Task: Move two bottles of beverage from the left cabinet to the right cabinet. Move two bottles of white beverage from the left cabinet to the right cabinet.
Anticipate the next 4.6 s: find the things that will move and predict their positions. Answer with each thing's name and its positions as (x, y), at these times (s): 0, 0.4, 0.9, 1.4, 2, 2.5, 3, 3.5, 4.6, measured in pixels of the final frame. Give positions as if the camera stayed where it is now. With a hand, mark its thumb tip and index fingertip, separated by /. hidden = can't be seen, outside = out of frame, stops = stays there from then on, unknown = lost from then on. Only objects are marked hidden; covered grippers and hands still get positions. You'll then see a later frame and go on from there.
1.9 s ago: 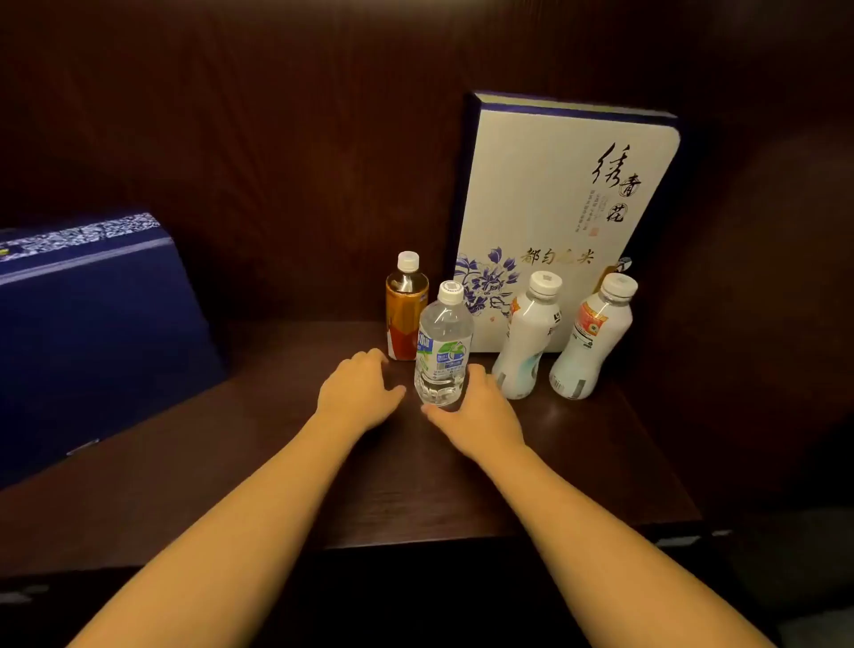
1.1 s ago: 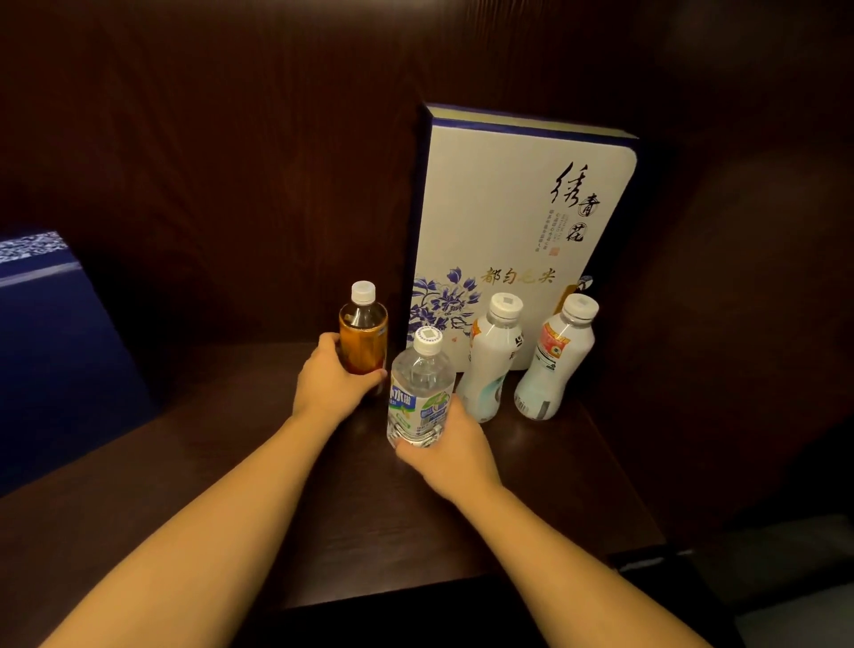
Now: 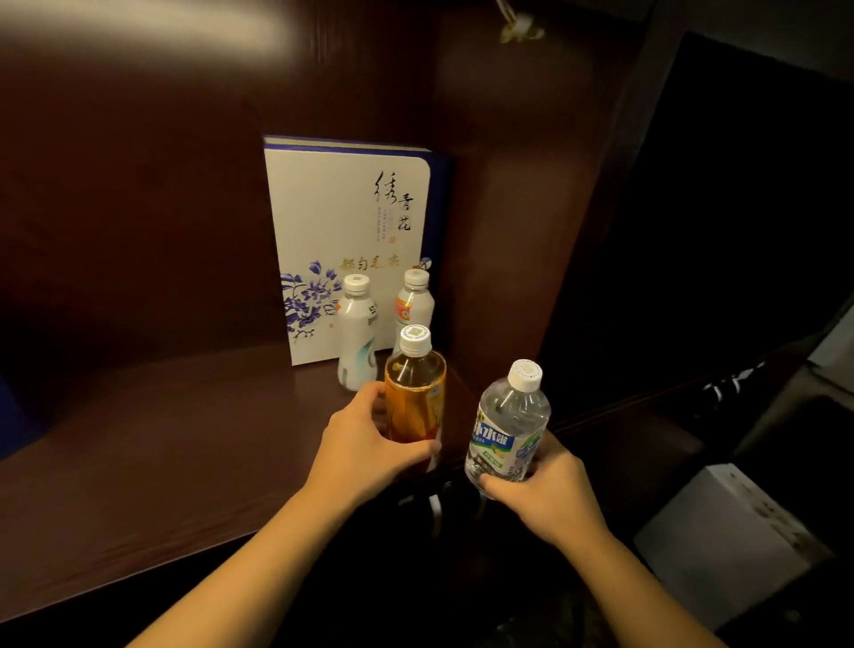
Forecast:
amber tea bottle: (415, 398) (579, 396) (611, 378) (590, 357) stops
clear bottle with blue-green label: (508, 428) (637, 408) (654, 372) (642, 347) stops
white drink bottle: (356, 334) (356, 334) (356, 334) (356, 334) (356, 334) (356, 334) (356, 334) (356, 334) (379, 364)
white drink bottle: (414, 309) (414, 309) (414, 309) (414, 309) (414, 309) (414, 309) (414, 309) (414, 309) (434, 363)
left hand: (443, 446)/(406, 399) (607, 439)/(558, 397) (626, 409)/(581, 373) (603, 385)/(568, 358) (599, 380)/(558, 355) (622, 402)/(587, 386) (484, 396)/(474, 393) (374, 378)/(342, 362) (401, 399)/(372, 374)
right hand: (481, 484)/(502, 442) (616, 457)/(629, 418) (645, 416)/(646, 385) (633, 385)/(637, 359) (636, 375)/(642, 350) (645, 391)/(648, 380) (534, 404)/(534, 399) (412, 366)/(429, 346) (418, 409)/(431, 376)

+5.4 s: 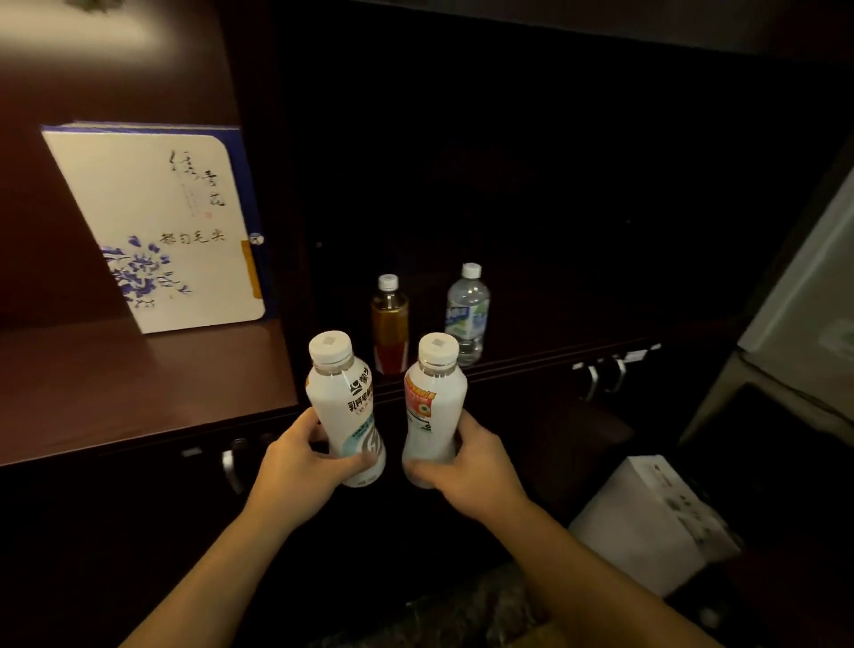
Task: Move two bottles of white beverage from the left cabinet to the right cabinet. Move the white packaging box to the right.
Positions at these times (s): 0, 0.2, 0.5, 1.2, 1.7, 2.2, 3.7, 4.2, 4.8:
white drink bottle: (346, 410) (420, 396) (507, 365) (542, 316) (534, 304) (534, 302) (546, 310) stops
white drink bottle: (432, 408) (521, 402) (602, 377) (619, 302) (619, 274) (620, 271) (574, 315) hidden hidden
left hand: (374, 456)/(349, 414) (450, 445)/(419, 396) (530, 409)/(502, 365) (561, 342)/(535, 318) (553, 326)/(528, 306) (558, 323)/(529, 304) (219, 433)/(212, 435) (99, 390)/(83, 390) (155, 355)/(112, 337)
right hand: (410, 470)/(428, 417) (487, 464)/(504, 415) (561, 427)/(578, 392) (593, 348)/(604, 329) (593, 319)/(597, 303) (589, 320)/(594, 299) (322, 391)/(328, 393) (207, 361)/(217, 367) (241, 318)/(272, 304)

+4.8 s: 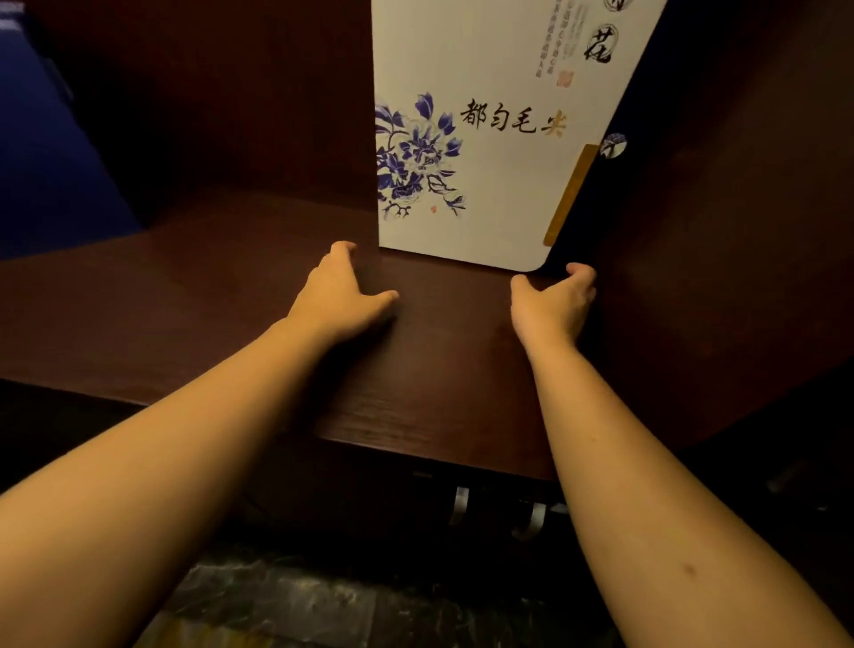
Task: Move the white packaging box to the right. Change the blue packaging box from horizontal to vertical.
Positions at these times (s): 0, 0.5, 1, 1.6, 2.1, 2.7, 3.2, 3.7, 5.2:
white tea gift box with blue flowers: (496, 100) (507, 99) (510, 103) (500, 130) (499, 160) (505, 189) (518, 203) (530, 229) (530, 229)
dark blue gift box: (47, 154) (47, 154) (47, 154) (47, 154) (47, 154) (47, 154) (47, 154) (47, 154) (29, 191)
left hand: (399, 295)/(351, 245) (434, 269)/(392, 218) (427, 277)/(390, 224) (406, 327)/(362, 258) (383, 376)/(340, 294) (354, 427)/(317, 330) (324, 447)/(311, 343) outside outside
right hand: (520, 274)/(569, 263) (516, 261)/(588, 243) (529, 265)/(581, 258) (522, 310)/(578, 300) (518, 357)/(580, 346) (512, 406)/(580, 394) (507, 428)/(578, 416) (206, 355)/(221, 373) outside

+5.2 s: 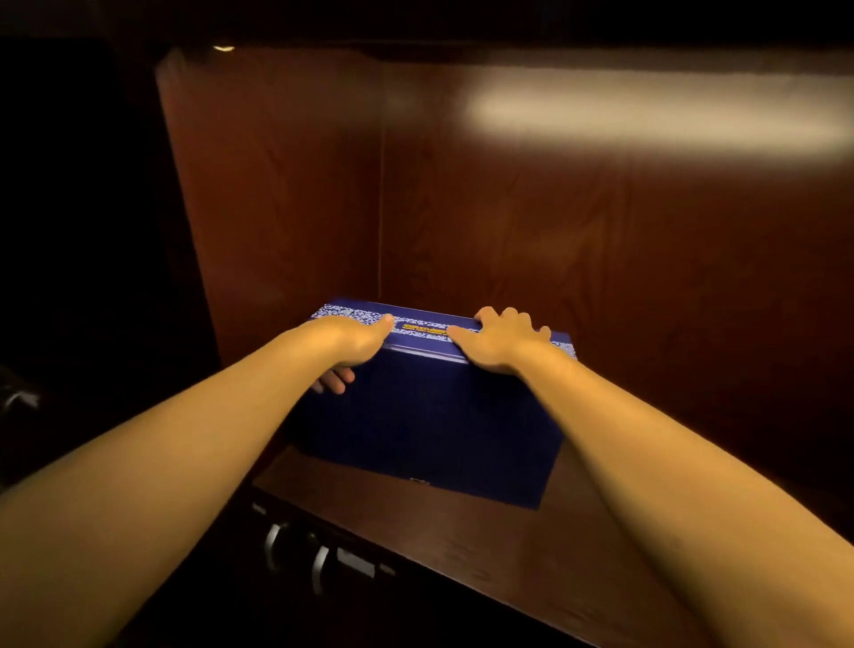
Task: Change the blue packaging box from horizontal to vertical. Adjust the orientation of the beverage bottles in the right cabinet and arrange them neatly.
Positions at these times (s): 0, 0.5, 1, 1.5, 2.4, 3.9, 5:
dark blue gift box: (430, 404) (475, 442) (481, 448) (479, 452) (441, 447) (589, 635) hidden
left hand: (391, 317)/(346, 350) (501, 332)/(446, 340) (555, 405)/(513, 354) (441, 440)/(459, 343) (388, 404)/(428, 335) outside unknown
right hand: (450, 328)/(480, 320) (464, 377)/(519, 372) (558, 385)/(553, 406) (532, 353)/(542, 350) (467, 410)/(541, 369) outside unknown

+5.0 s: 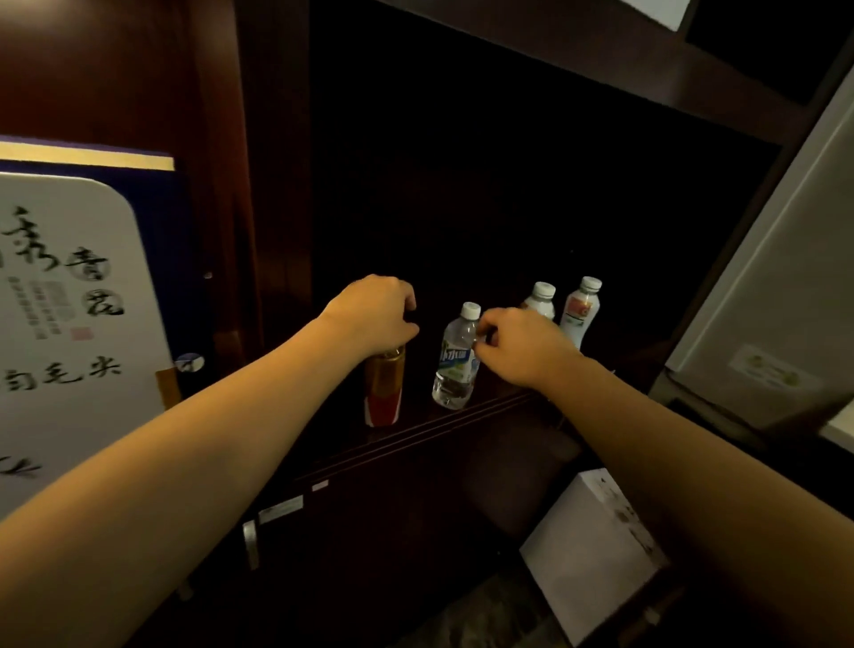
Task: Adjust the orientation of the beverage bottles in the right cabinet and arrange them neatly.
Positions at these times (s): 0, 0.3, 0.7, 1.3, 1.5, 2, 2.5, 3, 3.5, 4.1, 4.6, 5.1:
amber tea bottle: (384, 378) (384, 378) (388, 373) (394, 369) (395, 369) (402, 373) (419, 359) stops
clear bottle with blue-green label: (458, 358) (458, 358) (463, 358) (468, 353) (467, 355) (469, 355) (494, 364) stops
white drink bottle: (536, 309) (536, 309) (536, 309) (536, 309) (536, 309) (536, 309) (536, 309) (536, 309) (543, 330) (547, 333) stops
left hand: (418, 325)/(411, 303) (408, 323)/(391, 310) (400, 327)/(391, 314) (385, 330)/(388, 316) (384, 330)/(388, 316) (385, 333)/(387, 320) (407, 322)/(398, 303) (563, 284)/(551, 268) (560, 295)/(547, 287) (559, 301)/(549, 288) stops
right hand: (477, 340)/(479, 333) (458, 306)/(474, 306) (450, 307)/(471, 295) (454, 309)/(466, 306) (455, 315)/(461, 310) (456, 319)/(456, 310) (477, 293)/(463, 285) (580, 269)/(580, 269) (582, 286)/(600, 279) (605, 297)/(594, 286) (591, 289)/(592, 284) (593, 292)/(583, 273)

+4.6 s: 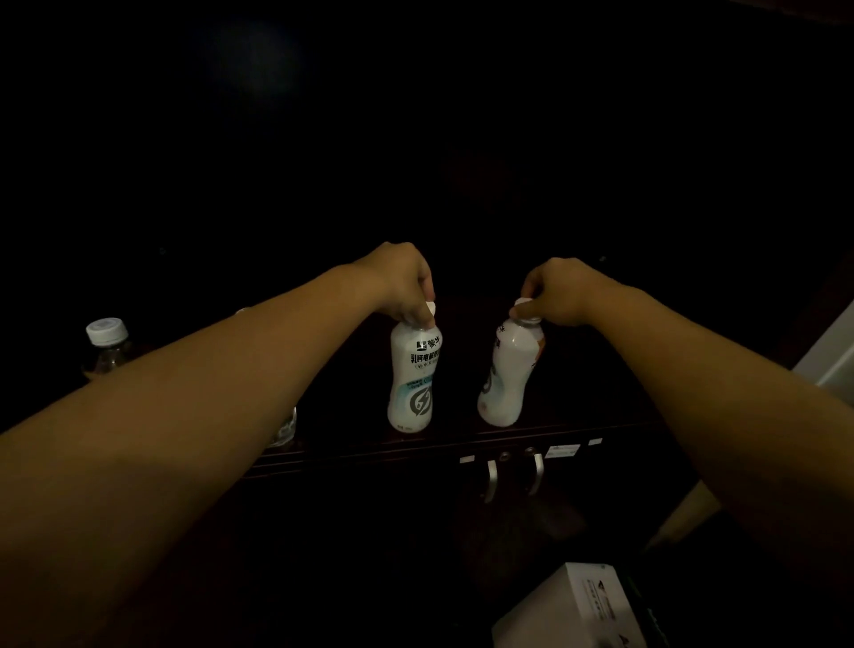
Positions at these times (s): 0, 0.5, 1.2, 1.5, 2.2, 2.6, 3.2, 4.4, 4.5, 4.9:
amber tea bottle: (115, 362) (115, 362) (115, 362) (115, 362) (115, 362) (115, 362) (115, 362) (115, 362) (115, 362) (120, 390)
clear bottle with blue-green label: (284, 425) (284, 425) (284, 425) (284, 425) (284, 425) (284, 425) (284, 425) (284, 425) (284, 425) (256, 381)
white drink bottle: (511, 365) (510, 366) (506, 364) (506, 365) (506, 362) (504, 361) (473, 362) stops
left hand: (432, 325)/(429, 303) (432, 325)/(428, 302) (430, 325)/(430, 302) (427, 325)/(429, 302) (409, 407)/(373, 362) (428, 418)/(398, 380) (428, 417)/(403, 381) (293, 431)/(283, 417) (251, 430)/(236, 415) (175, 436)/(81, 404)
right hand: (511, 311)/(526, 305) (506, 317)/(516, 287) (510, 321)/(510, 301) (509, 321)/(509, 294) (486, 408)/(516, 374) (491, 404)/(509, 380) (463, 405)/(480, 379) (335, 423)/(346, 405) (306, 427)/(326, 400) (263, 432)/(303, 376)

